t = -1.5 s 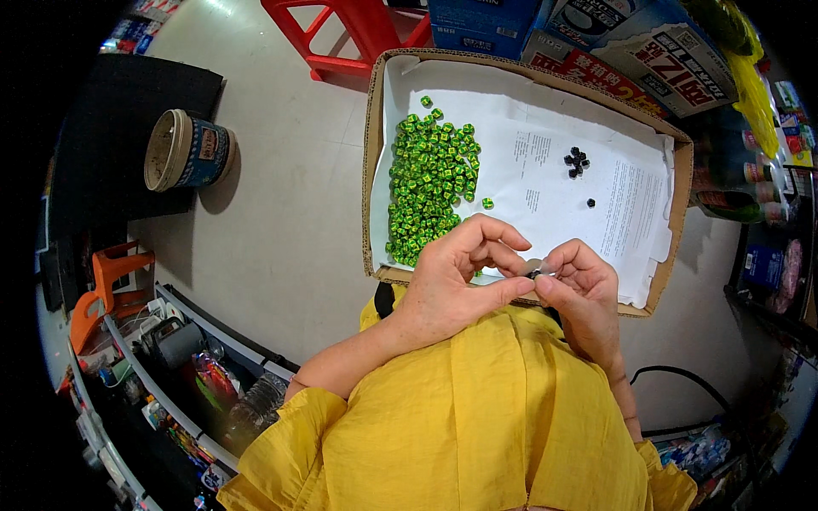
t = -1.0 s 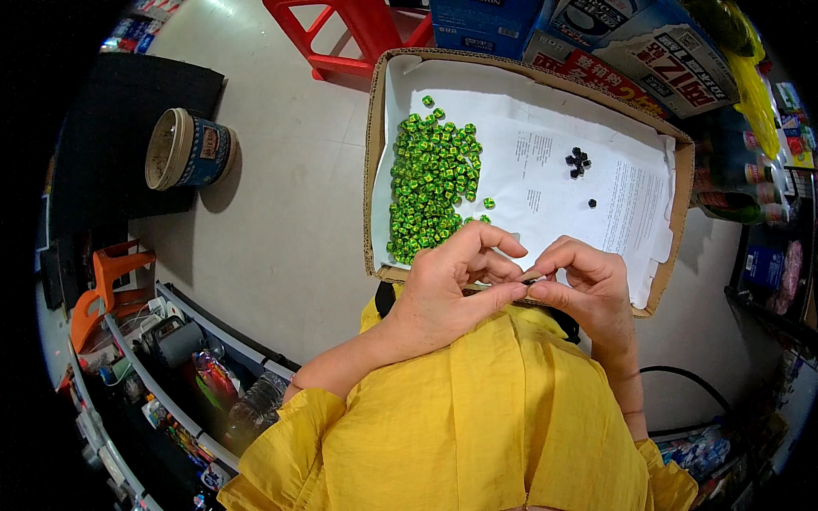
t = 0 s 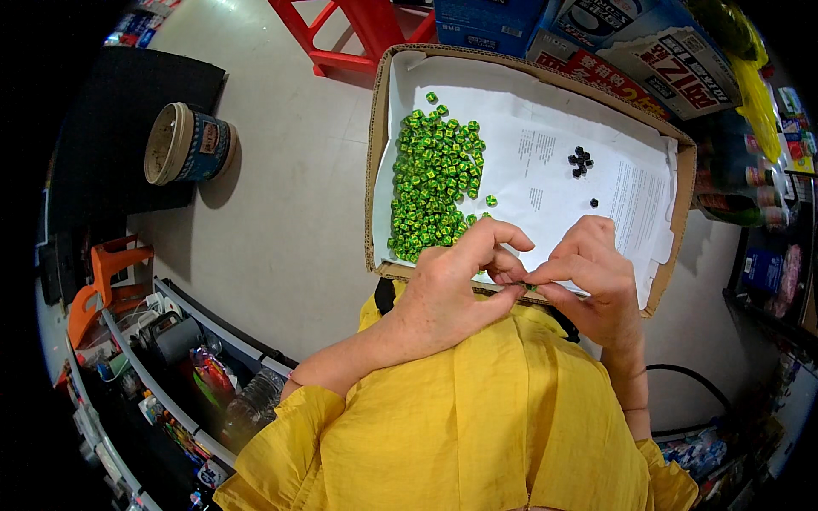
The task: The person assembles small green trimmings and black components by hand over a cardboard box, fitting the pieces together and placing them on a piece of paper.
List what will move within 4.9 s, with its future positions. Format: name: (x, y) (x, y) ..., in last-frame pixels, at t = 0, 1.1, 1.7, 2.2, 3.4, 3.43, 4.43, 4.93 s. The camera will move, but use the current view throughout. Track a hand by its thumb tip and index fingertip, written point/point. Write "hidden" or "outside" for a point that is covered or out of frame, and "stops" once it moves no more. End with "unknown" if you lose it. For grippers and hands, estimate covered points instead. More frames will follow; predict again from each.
green and silver foil wrapper: (525, 282) (539, 262) (540, 272) (538, 269) (535, 272) (534, 272) (529, 294) (527, 301)
small black bead: (527, 286) hidden (538, 262) hidden hidden hidden hidden hidden
left hand: (514, 289)/(520, 246) (522, 272)/(520, 250) (523, 287)/(520, 261) (519, 278)/(502, 241) (517, 271)/(513, 261) (517, 276)/(515, 263) (515, 296)/(521, 261) (519, 281)/(527, 270)
right hand: (539, 291)/(540, 278) (535, 282)/(545, 257) (544, 272)/(550, 265) (538, 279)/(545, 263) (538, 282)/(544, 272) (538, 282)/(544, 273) (540, 299)/(534, 293) (551, 302)/(546, 290)

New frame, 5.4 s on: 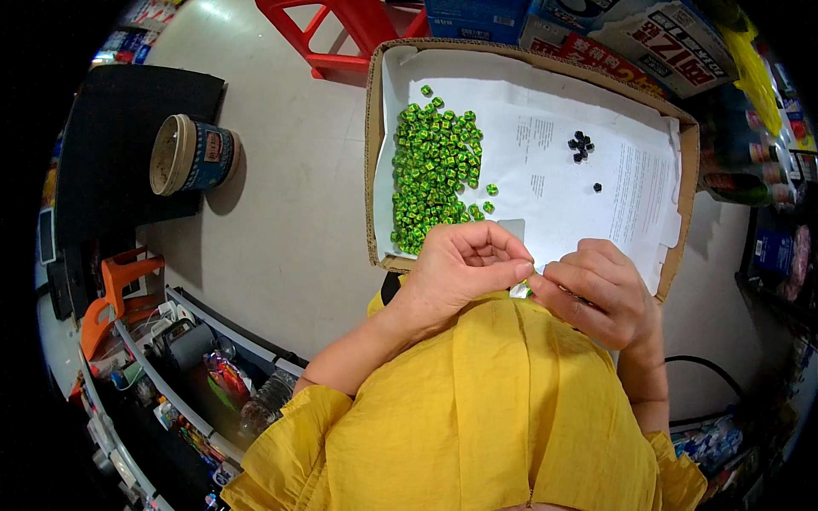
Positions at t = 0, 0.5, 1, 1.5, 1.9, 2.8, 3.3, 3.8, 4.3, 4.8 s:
green and silver foil wrapper: (524, 286) (534, 286) (544, 284) (543, 284) (544, 283) (542, 284) (536, 287) (541, 283) (532, 299) (542, 301)
left hand: (527, 273)/(528, 263) (527, 277)/(533, 263) (530, 282)/(530, 273) (529, 294)/(532, 276) (535, 296)/(533, 271) (534, 292)/(519, 257) (520, 298)/(523, 295) (521, 295)/(528, 280) (525, 307)/(525, 270) (529, 302)/(519, 256)
right hand: (552, 301)/(551, 287) (554, 294)/(550, 283) (549, 302)/(552, 294) (541, 290)/(556, 272) (550, 282)/(557, 269) (547, 295)/(553, 274) (540, 288)/(536, 272) (542, 285)/(543, 271) (534, 311)/(539, 294) (537, 312)/(542, 285)

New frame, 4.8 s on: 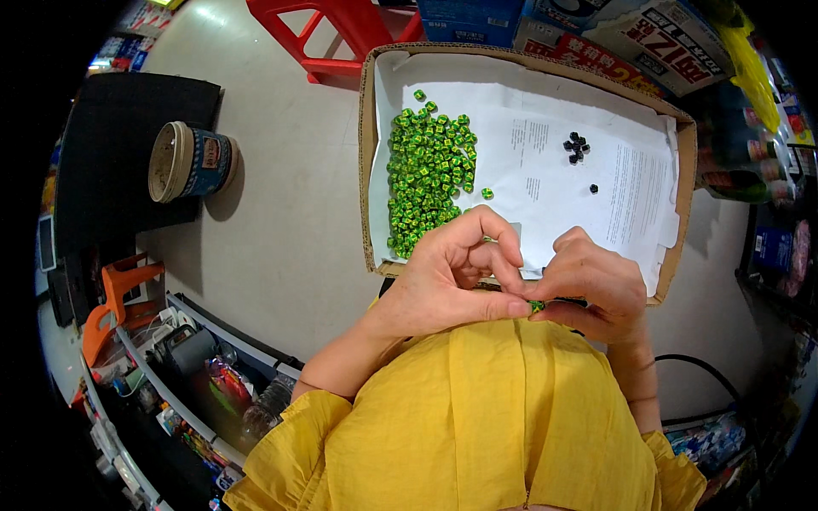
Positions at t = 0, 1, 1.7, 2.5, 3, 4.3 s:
green and silver foil wrapper: (537, 307) (531, 291) (529, 286) (525, 279) (522, 280) hidden
left hand: (523, 307)/(513, 261) (521, 303)/(513, 252) (520, 295)/(508, 246) (516, 284)/(506, 245) (510, 273)/(514, 252) (497, 237)/(501, 229)
right hand: (532, 317)/(536, 291) (524, 305)/(544, 286) (529, 297)/(532, 274) (521, 294)/(523, 264) (528, 282)/(524, 269) (557, 243)/(562, 239)

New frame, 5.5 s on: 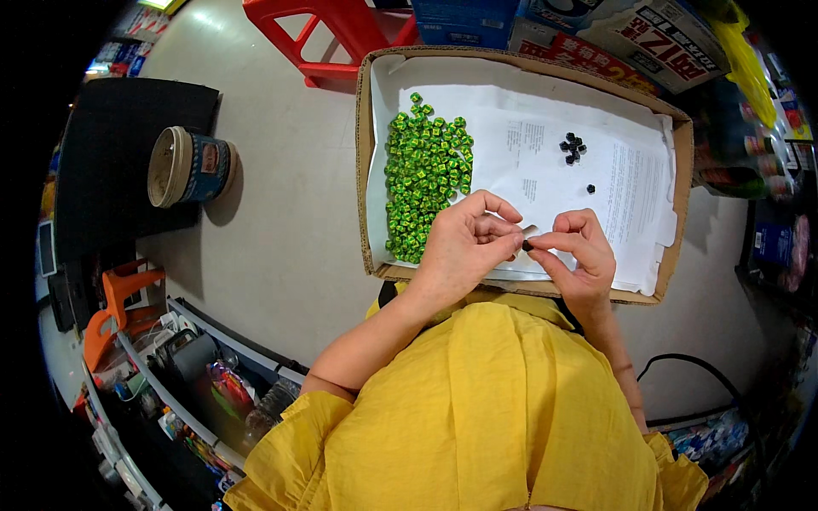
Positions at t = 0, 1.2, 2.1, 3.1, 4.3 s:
green and silver foil wrapper: (528, 234) (532, 248) (541, 247) (535, 263) (529, 254)
small black bead: (527, 245) (528, 257) (538, 256) (534, 271) (524, 257)
left hand: (519, 237)/(512, 220) (519, 256)/(509, 228) (525, 258)/(520, 236) (522, 275)/(511, 247) (517, 270)/(506, 227)
right hand: (535, 254)/(537, 238) (539, 273)/(543, 264) (534, 266)/(549, 244) (540, 278)/(555, 262) (527, 265)/(535, 250)

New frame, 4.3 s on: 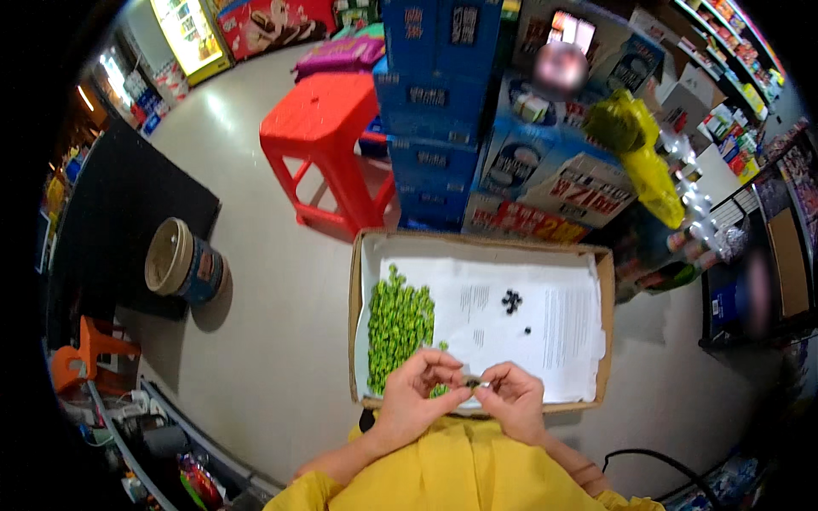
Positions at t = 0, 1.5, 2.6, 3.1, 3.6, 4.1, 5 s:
green and silver foil wrapper: (474, 382) (484, 364) (484, 377) (483, 385) (477, 393) (474, 392) (471, 395)
left hand: (467, 394)/(458, 365) (467, 379)/(463, 364) (469, 389)/(465, 378) (465, 393)/(465, 382) (466, 402)/(470, 396) (460, 407)/(460, 400) (451, 410)/(459, 405)
right hand: (475, 390)/(481, 379) (475, 373)/(482, 368) (481, 387)/(490, 382) (481, 393)/(487, 382) (484, 393)/(491, 391) (475, 397)/(487, 399) (481, 390)/(490, 394)

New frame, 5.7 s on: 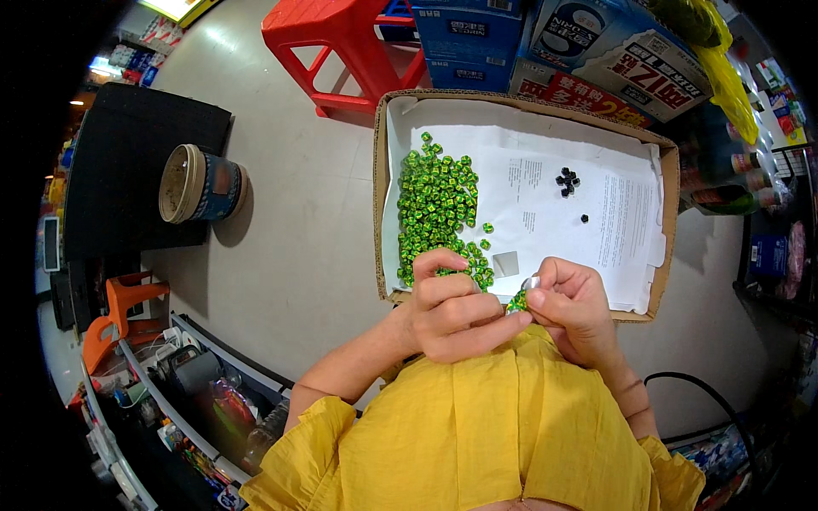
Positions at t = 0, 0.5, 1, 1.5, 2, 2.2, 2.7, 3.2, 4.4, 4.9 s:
green and silver foil wrapper: (521, 296) (524, 305) (523, 300) (531, 305) (531, 303) (530, 298) (529, 294) (543, 309) (539, 277) (528, 264)
left hand: (503, 315)/(517, 321) (500, 319)/(512, 313) (514, 313)/(506, 303) (514, 313)/(504, 291) (519, 316)/(509, 286) (519, 313)/(516, 280) (521, 295)/(527, 261) (534, 311)/(539, 295) (534, 291)/(527, 275) (519, 274)/(519, 264)
right hand: (532, 294)/(544, 300) (525, 301)/(540, 306) (529, 300)/(540, 306) (527, 320)/(540, 313) (532, 312)/(535, 293) (536, 311)/(540, 287) (541, 314)/(536, 295) (535, 315)/(543, 304) (549, 261)/(542, 277) (533, 263)/(535, 265)

